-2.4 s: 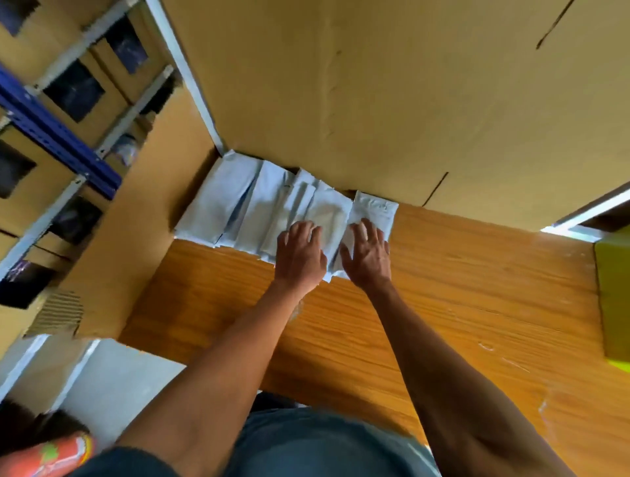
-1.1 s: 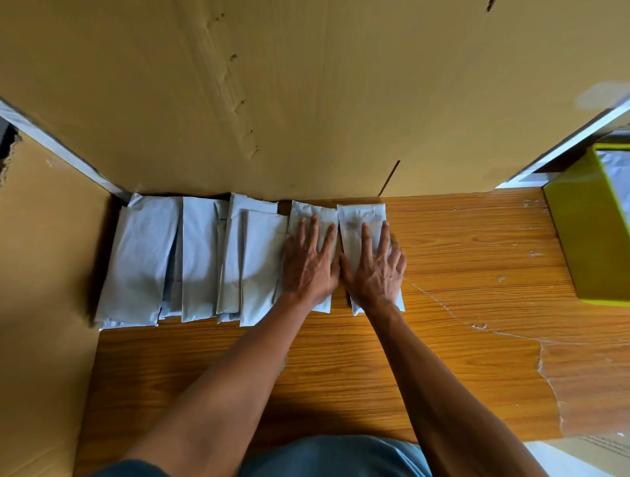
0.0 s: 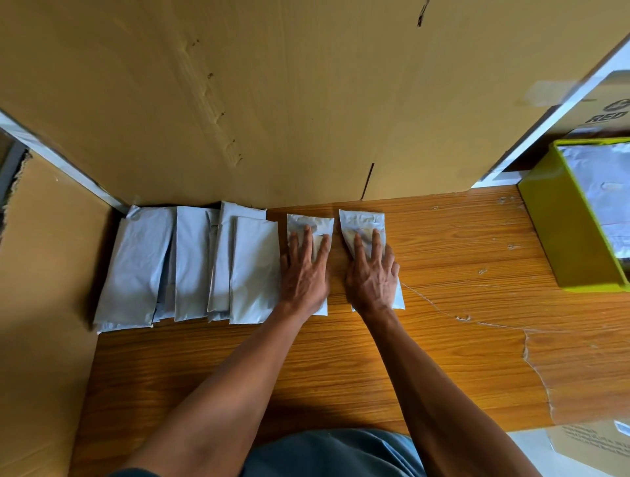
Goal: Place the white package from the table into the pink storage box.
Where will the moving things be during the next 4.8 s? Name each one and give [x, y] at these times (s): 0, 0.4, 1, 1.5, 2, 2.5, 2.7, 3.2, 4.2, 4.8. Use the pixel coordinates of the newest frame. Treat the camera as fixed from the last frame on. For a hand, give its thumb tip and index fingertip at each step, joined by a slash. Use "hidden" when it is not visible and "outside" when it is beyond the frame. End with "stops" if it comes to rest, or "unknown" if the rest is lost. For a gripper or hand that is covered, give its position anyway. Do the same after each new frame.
white package: [372, 260] [377, 270] [455, 277] outside outside outside outside outside outside outside
white package: [309, 264] [304, 272] [354, 274] [529, 317] outside outside outside outside outside outside
left hand: [323, 271]/[324, 234] [322, 274]/[320, 238] [375, 281]/[379, 238] [545, 326]/[567, 282] outside outside outside outside outside outside
right hand: [353, 269]/[360, 240] [358, 273]/[363, 247] [431, 276]/[443, 242] [607, 342]/outside outside outside outside outside outside outside

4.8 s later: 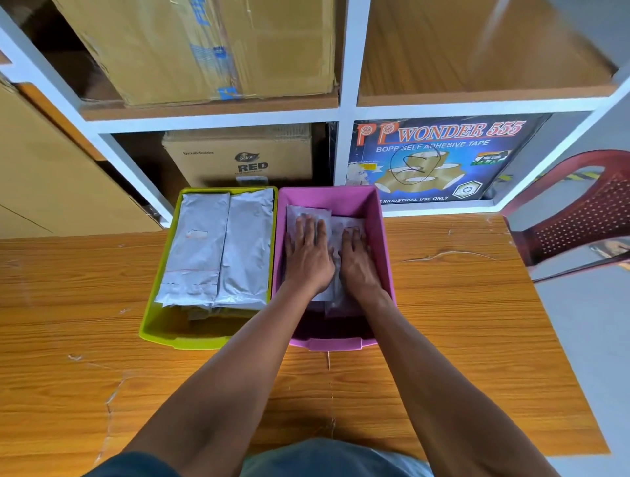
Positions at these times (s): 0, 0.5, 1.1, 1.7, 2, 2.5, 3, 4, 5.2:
left hand: [330, 244]/[319, 218] [325, 258]/[321, 229] [324, 261]/[325, 228] [325, 264]/[324, 226] [323, 251]/[319, 214] [229, 284]/[210, 251] [33, 407]/[8, 381] outside outside
right hand: [342, 252]/[353, 230] [340, 255]/[344, 230] [341, 253]/[342, 226] [342, 253]/[342, 225] [342, 248]/[342, 218] [252, 275]/[260, 246] [54, 395]/[57, 368] outside outside

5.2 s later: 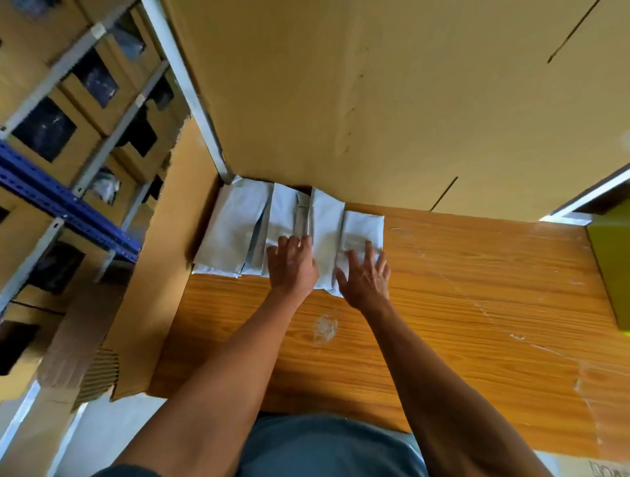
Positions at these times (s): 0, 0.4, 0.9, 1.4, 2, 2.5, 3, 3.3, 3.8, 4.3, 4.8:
white package: [359, 252] [371, 256] [385, 257] [398, 254] [406, 261] [415, 265] [458, 283] [514, 319] outside outside outside
white package: [324, 236] [326, 248] [334, 251] [342, 255] [350, 261] [358, 262] [390, 260] [434, 285] [585, 363] outside outside
left hand: [307, 261]/[306, 245] [331, 247]/[325, 218] [359, 257]/[348, 224] [366, 255]/[356, 223] [363, 260]/[366, 233] [358, 263]/[375, 231] [397, 260]/[413, 225] [442, 288]/[467, 253] [600, 374]/outside outside outside
right hand: [337, 270]/[348, 253] [343, 263]/[363, 239] [359, 260]/[383, 238] [371, 253]/[389, 231] [379, 260]/[395, 238] [390, 257]/[404, 237] [429, 274]/[445, 250] [483, 306]/[506, 281] outside outside outside

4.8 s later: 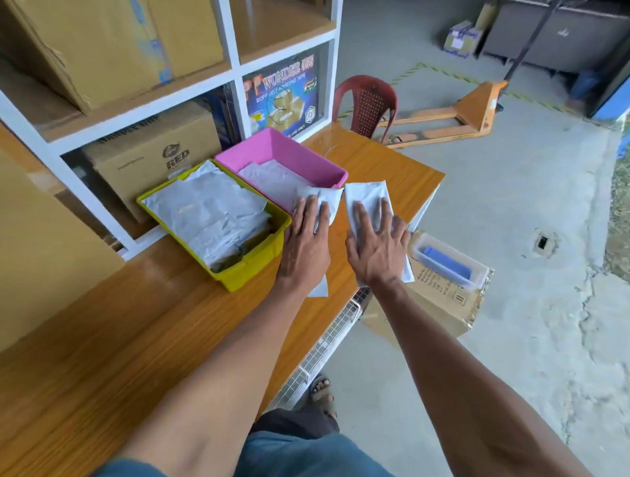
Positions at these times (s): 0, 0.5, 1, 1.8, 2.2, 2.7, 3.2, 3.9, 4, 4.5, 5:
white package: [376, 233] [334, 165] [301, 150] [289, 172] [288, 178] [287, 182] [287, 181] [291, 172] [291, 172] [291, 172] hidden
white package: [313, 241] [286, 183] [273, 166] [268, 185] [266, 192] [267, 190] [265, 191] [271, 184] [271, 184] [271, 184] hidden
left hand: [317, 237]/[323, 208] [284, 179]/[280, 152] [275, 151]/[256, 138] [268, 171]/[252, 158] [268, 180]/[253, 165] [270, 169]/[255, 164] [270, 174]/[255, 164] [263, 157]/[246, 151] [257, 162]/[240, 159] [198, 261]/[171, 263] outside
right hand: [352, 233]/[363, 205] [314, 168]/[317, 145] [283, 154]/[280, 135] [276, 172]/[270, 159] [275, 173]/[266, 166] [273, 178]/[265, 164] [276, 180]/[267, 163] [277, 160]/[271, 153] [271, 161]/[265, 156] [210, 240]/[200, 230] [105, 443]/[83, 435]

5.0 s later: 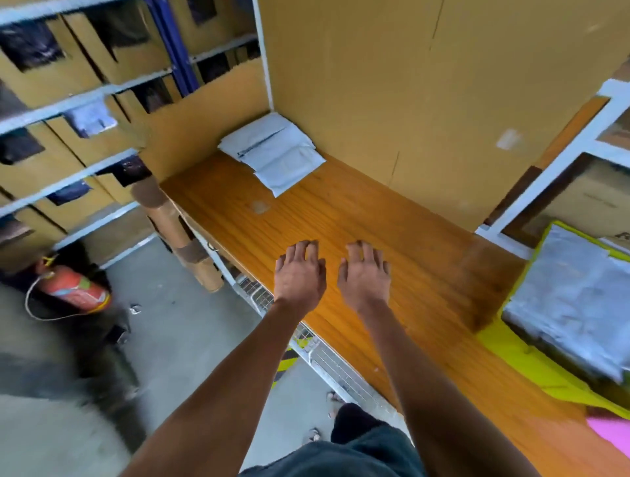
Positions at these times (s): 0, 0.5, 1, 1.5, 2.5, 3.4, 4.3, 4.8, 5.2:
white package: [291, 170] [291, 170] [291, 170] [301, 174] [334, 201] [336, 200] [344, 234] [399, 366] outside
white package: [276, 149] [276, 149] [276, 149] [281, 148] [304, 179] [302, 169] [313, 191] [369, 290] [452, 396]
left hand: [320, 261]/[312, 245] [265, 216]/[259, 204] [263, 174]/[261, 165] [265, 151]/[272, 146] [300, 186]/[312, 169] [294, 175]/[307, 159] [303, 201]/[319, 180] [352, 311]/[381, 294] [418, 415]/[462, 415]
right hand: [346, 265]/[351, 252] [289, 212]/[294, 204] [277, 168]/[288, 164] [279, 166]/[296, 151] [314, 188]/[334, 179] [315, 188]/[331, 176] [324, 216]/[345, 202] [373, 340]/[411, 335] [442, 469]/outside

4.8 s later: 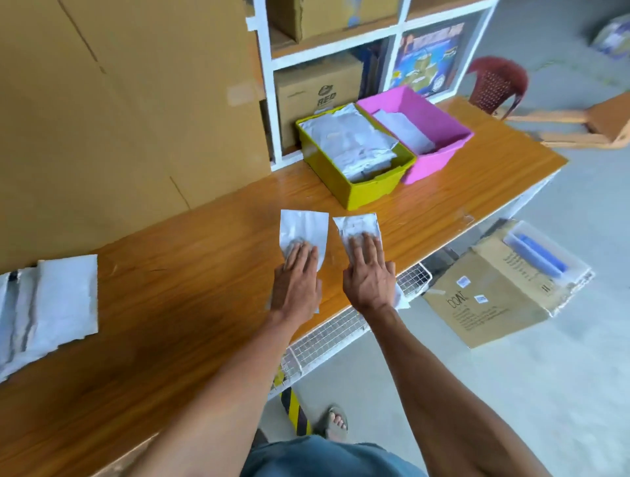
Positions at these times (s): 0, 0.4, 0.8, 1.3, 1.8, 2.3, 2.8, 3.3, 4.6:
white package: [368, 262] [465, 252] [504, 185] [481, 112] [452, 100] [435, 102] [426, 116] [425, 119] [422, 122]
white package: [300, 260] [401, 234] [444, 172] [432, 103] [415, 103] [403, 114] [400, 124] [401, 127] [399, 130]
left hand: [318, 277]/[314, 247] [407, 259]/[410, 232] [452, 195]/[456, 170] [443, 121]/[433, 104] [422, 114]/[410, 96] [411, 123]/[398, 113] [406, 128]/[392, 116] [404, 120]/[386, 114] [403, 124]/[387, 118]
right hand: [350, 268]/[354, 240] [442, 254]/[449, 230] [482, 189]/[491, 167] [464, 116]/[468, 98] [433, 109]/[429, 92] [414, 124]/[411, 104] [408, 126]/[400, 118] [404, 123]/[398, 109] [397, 130]/[393, 113]

